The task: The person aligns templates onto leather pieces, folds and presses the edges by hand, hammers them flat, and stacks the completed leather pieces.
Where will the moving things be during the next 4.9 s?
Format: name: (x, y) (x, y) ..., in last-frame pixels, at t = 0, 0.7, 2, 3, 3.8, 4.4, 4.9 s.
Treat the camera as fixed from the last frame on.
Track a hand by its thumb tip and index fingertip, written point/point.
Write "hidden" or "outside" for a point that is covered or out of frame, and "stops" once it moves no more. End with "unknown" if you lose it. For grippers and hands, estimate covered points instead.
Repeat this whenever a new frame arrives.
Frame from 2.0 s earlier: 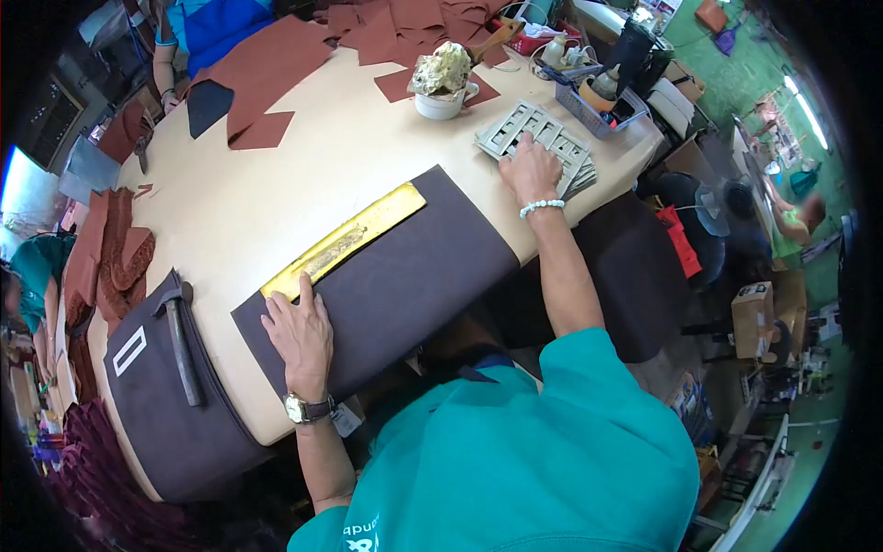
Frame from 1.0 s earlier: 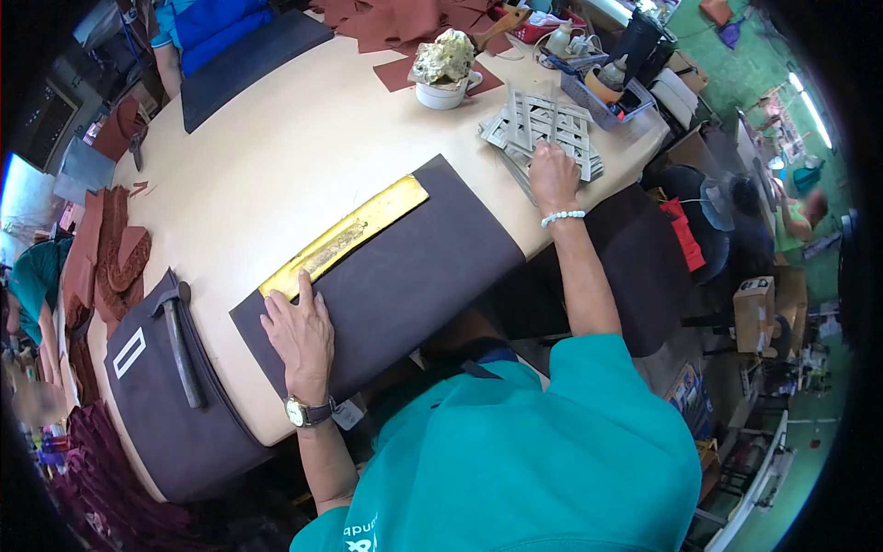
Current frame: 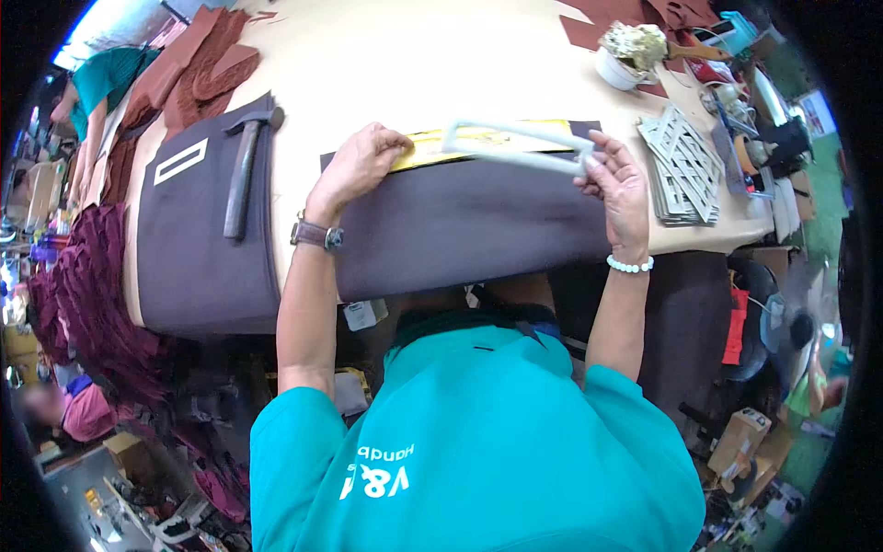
yellow strip template: (483, 139) (467, 143) (478, 142) (483, 139) (483, 139) (480, 137) (553, 83)
white slotted rectangular template: (517, 146) (477, 178) (478, 178) (483, 177) (479, 175) stops
left hand: (399, 148)/(406, 146) (409, 181)/(403, 152) (417, 185)/(405, 150) (394, 211)/(424, 186) (405, 215)/(422, 185) (362, 221)/(359, 192) (361, 214)/(333, 187)
right hand: (588, 157)/(587, 141) (539, 170)/(536, 156) (543, 166)/(559, 148) (479, 189)/(471, 150) (517, 213)/(516, 173) (539, 153)/(538, 129) (590, 135)/(614, 126)

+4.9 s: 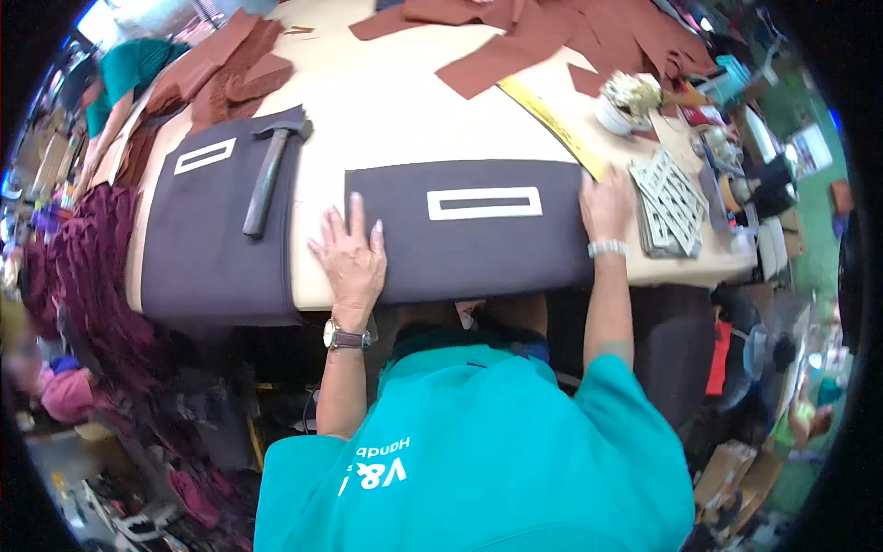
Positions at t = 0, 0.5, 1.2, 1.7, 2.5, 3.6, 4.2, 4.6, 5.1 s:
white slotted rectangular template: (484, 203) (315, 260) (185, 153) (203, 156) stops
dark brown leather sheet: (469, 241) (342, 287) (203, 262) (232, 242) (226, 238) (218, 229) stops
hammer: (268, 174) (268, 174) hidden hidden (302, 149) (231, 198) (266, 173) stops
left hand: (379, 226)/(356, 198) (213, 365)/(188, 335) (137, 165)/(113, 156) (221, 163)/(196, 162) (242, 141)/(206, 145) (241, 150)/(215, 143) (233, 157)/(223, 143) (231, 134)/(210, 114) (436, 166)/(418, 122)
right hand: (586, 173)/(608, 165) (489, 180)/(500, 156) (258, 152)/(262, 127) (269, 154)/(269, 126) (324, 123)/(321, 95) (255, 157)/(256, 139) (401, 181)/(418, 138) (685, 381)/(681, 398) (727, 352)/(731, 352)

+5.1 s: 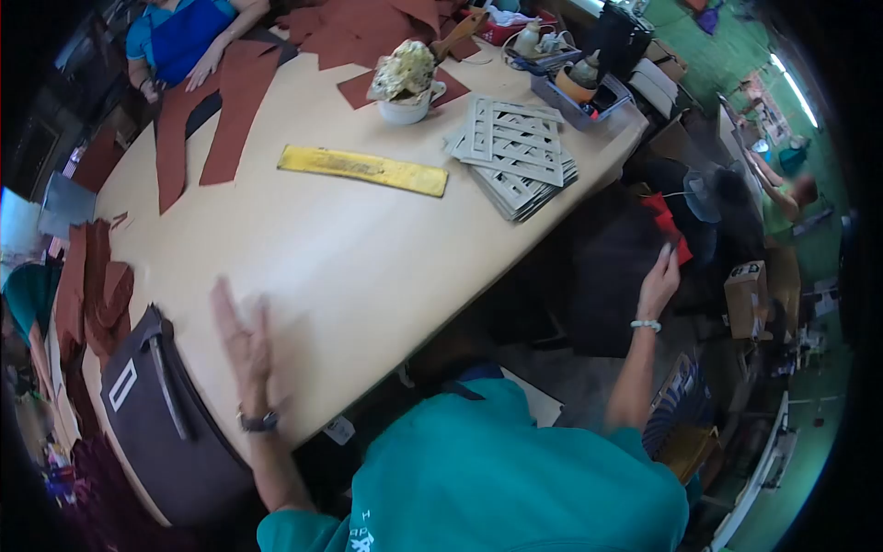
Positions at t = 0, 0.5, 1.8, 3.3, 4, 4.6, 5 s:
yellow strip template: (364, 168) (364, 168) (364, 168) (241, 176) (332, 270) (327, 280) (322, 274)
dark brown leather sheet: (618, 269) (395, 251) (331, 352) (349, 327) stops
left hand: (260, 303)/(222, 277) (302, 240)/(292, 181) (309, 356)/(267, 339) (370, 339)/(326, 310) (309, 337)/(258, 321) (293, 359)/(270, 343) (296, 356)/(267, 336)
right hand: (666, 246)/(671, 239) outside (367, 244)/(372, 206) (243, 158)/(233, 149) (413, 261)/(435, 216) (406, 248)/(406, 223) (400, 254)/(399, 226)

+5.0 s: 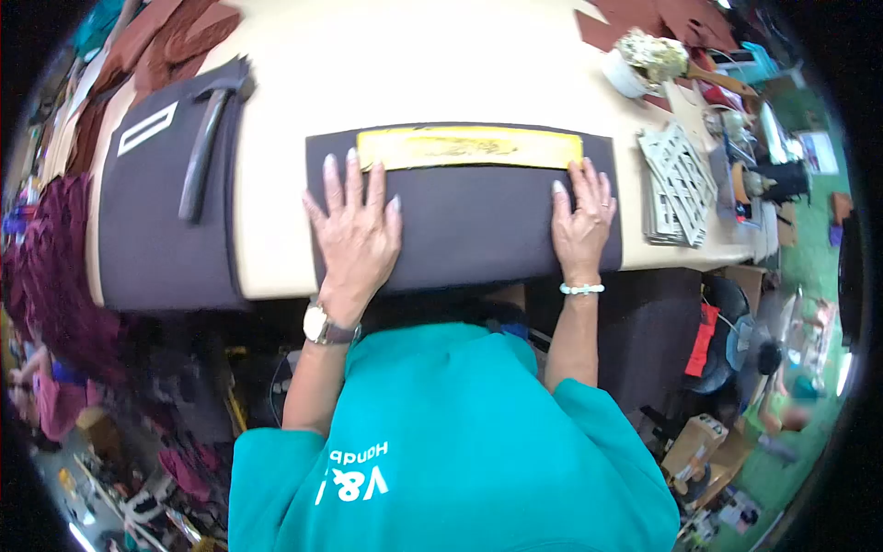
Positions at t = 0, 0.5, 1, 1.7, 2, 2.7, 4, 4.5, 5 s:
right hand: (558, 188)/(572, 165) (557, 185)/(572, 162) (555, 185)/(574, 161) (555, 187)/(577, 162) (554, 187)/(574, 162) (553, 186)/(572, 162) (553, 187)/(574, 164) (552, 187)/(575, 163) (583, 159)/(584, 162)

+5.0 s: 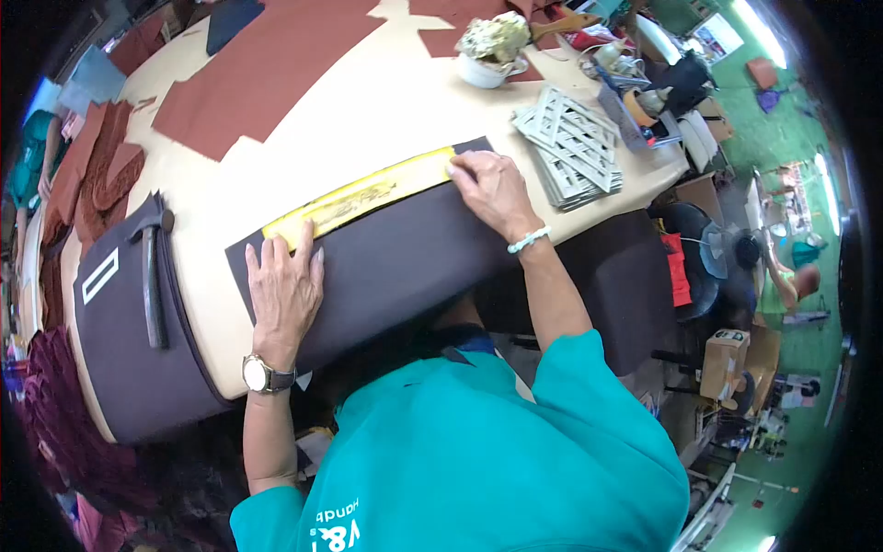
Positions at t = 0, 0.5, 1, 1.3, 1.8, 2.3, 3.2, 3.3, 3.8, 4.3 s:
yellow strip template: (359, 195) (362, 194) (362, 196) (363, 192) (381, 184) (384, 186) (381, 191) stops
white slotted rectangular template: (546, 117) (546, 106) (594, 91) (479, 144) (393, 228) (362, 240) (366, 233) stops
left hand: (317, 255)/(300, 228) (326, 256)/(309, 227) (324, 255)/(309, 223) (321, 253)/(306, 227) (293, 232)/(302, 225) (311, 247)/(303, 227) stops
right hand: (454, 170)/(459, 171) (540, 139)/(558, 139) (568, 125)/(569, 128) (495, 167)/(491, 147) (451, 202)/(450, 186) (428, 202)/(429, 193) (429, 199)/(430, 188) (429, 200)/(430, 189) (429, 201)/(428, 188) (436, 204)/(439, 183)

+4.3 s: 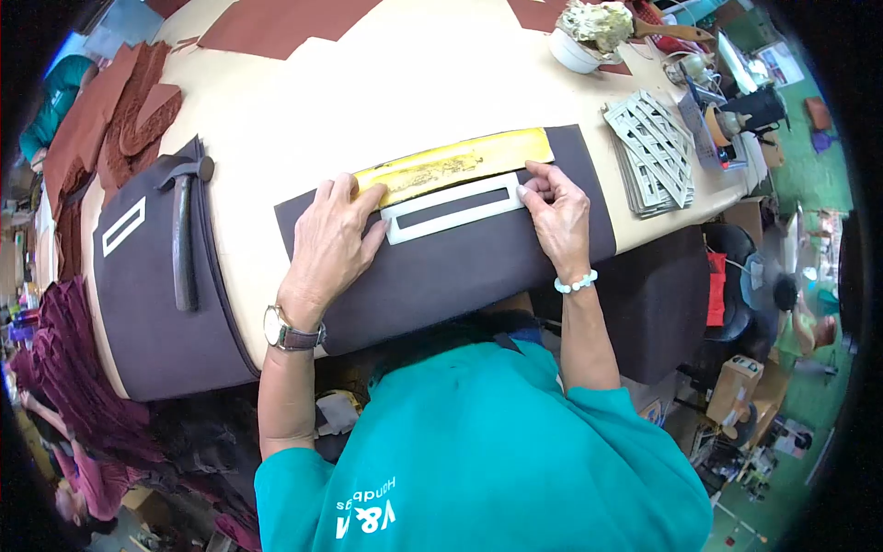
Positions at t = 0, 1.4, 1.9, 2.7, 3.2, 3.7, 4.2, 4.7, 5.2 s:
yellow strip template: (453, 166) (432, 78) stops
white slotted rectangular template: (453, 207) (449, 213) (450, 217) (448, 216) (244, 352) (89, 269) (124, 235) (128, 227) (128, 227)
dark brown leather sheet: (453, 255) (453, 255) (453, 255) (433, 239) (312, 337) (165, 339) (187, 324) (179, 301) (175, 303)
hammer: (182, 236) (182, 236) (182, 236) (182, 236) (182, 236) (178, 211) (175, 185) (174, 158) (228, 160)
left hand: (382, 222)/(380, 192) (403, 266)/(392, 220) (404, 272)/(402, 236) (342, 282)/(299, 258) (176, 442)/(132, 424) (62, 360)/(50, 338) (128, 223)/(110, 223) (144, 205)/(120, 209) (154, 203)/(128, 206)
right hand: (525, 189)/(529, 167) (444, 234)/(466, 179) (466, 249)/(464, 205) (530, 106)/(547, 84) (514, 177)/(522, 134) (163, 201)/(156, 170) (174, 198)/(169, 154) (175, 178)/(176, 142) (251, 107)/(248, 82)

